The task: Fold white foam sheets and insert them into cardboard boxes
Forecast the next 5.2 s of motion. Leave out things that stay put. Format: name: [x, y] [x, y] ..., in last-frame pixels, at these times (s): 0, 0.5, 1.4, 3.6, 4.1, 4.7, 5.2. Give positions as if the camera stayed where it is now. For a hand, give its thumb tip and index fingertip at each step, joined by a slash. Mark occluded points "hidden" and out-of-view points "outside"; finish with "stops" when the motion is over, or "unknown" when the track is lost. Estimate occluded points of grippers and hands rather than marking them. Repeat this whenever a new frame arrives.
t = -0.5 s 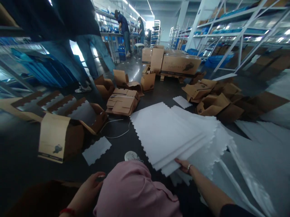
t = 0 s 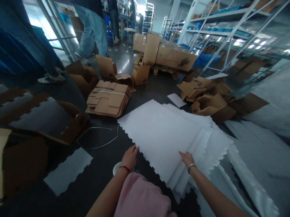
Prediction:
notched white foam sheet: [178, 155] [175, 147] [186, 136] hidden hidden hidden outside
left hand: [132, 157]/[138, 147] [149, 157]/[155, 152] [148, 147]/[148, 138] unknown

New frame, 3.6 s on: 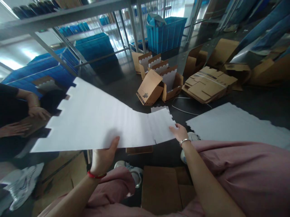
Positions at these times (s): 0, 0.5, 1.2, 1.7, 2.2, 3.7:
notched white foam sheet: [122, 125] [132, 134] [139, 134] [141, 135] [143, 135] [185, 91]
brown cardboard box: [140, 149] [140, 149] [140, 149] [140, 149] [142, 135] [180, 93]
left hand: [118, 138]/[114, 135] [122, 149]/[124, 145] [129, 131]/[127, 116] [134, 137]/[135, 124] [139, 138]/[142, 129] [134, 118]/[133, 120]
right hand: [169, 127]/[171, 127] [157, 137]/[158, 134] [151, 139]/[152, 136] [150, 138]/[154, 131] [150, 142]/[154, 135] [184, 100]/[183, 100]

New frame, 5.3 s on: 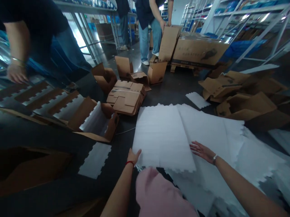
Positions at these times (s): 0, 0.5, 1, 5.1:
notched white foam sheet: [163, 136] [165, 130] [166, 138] outside
right hand: [195, 144]/[190, 144] [172, 131]/[176, 129] [186, 131]/[189, 133] [127, 152]/[127, 144]

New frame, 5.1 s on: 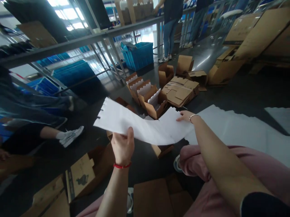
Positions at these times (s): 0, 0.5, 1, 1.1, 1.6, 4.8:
notched white foam sheet: [145, 127] [159, 124] [157, 125] [156, 124] [151, 132] [161, 108]
left hand: [134, 129]/[128, 129] [156, 128]/[153, 120] [159, 137]/[156, 130] [160, 138]/[156, 131] [163, 133]/[147, 118] unknown
right hand: [176, 121]/[177, 117] [170, 121]/[170, 117] unknown

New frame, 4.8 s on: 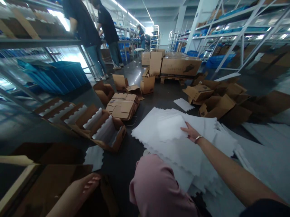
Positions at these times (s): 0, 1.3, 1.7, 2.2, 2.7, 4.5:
notched white foam sheet: [172, 128] outside outside [66, 216] outside [79, 211]
right hand: [180, 128]/[181, 122] [115, 177]/[116, 170] [93, 177]/[96, 172] [84, 190]/[87, 181] [86, 193]/[86, 182] [101, 208]/[107, 188]

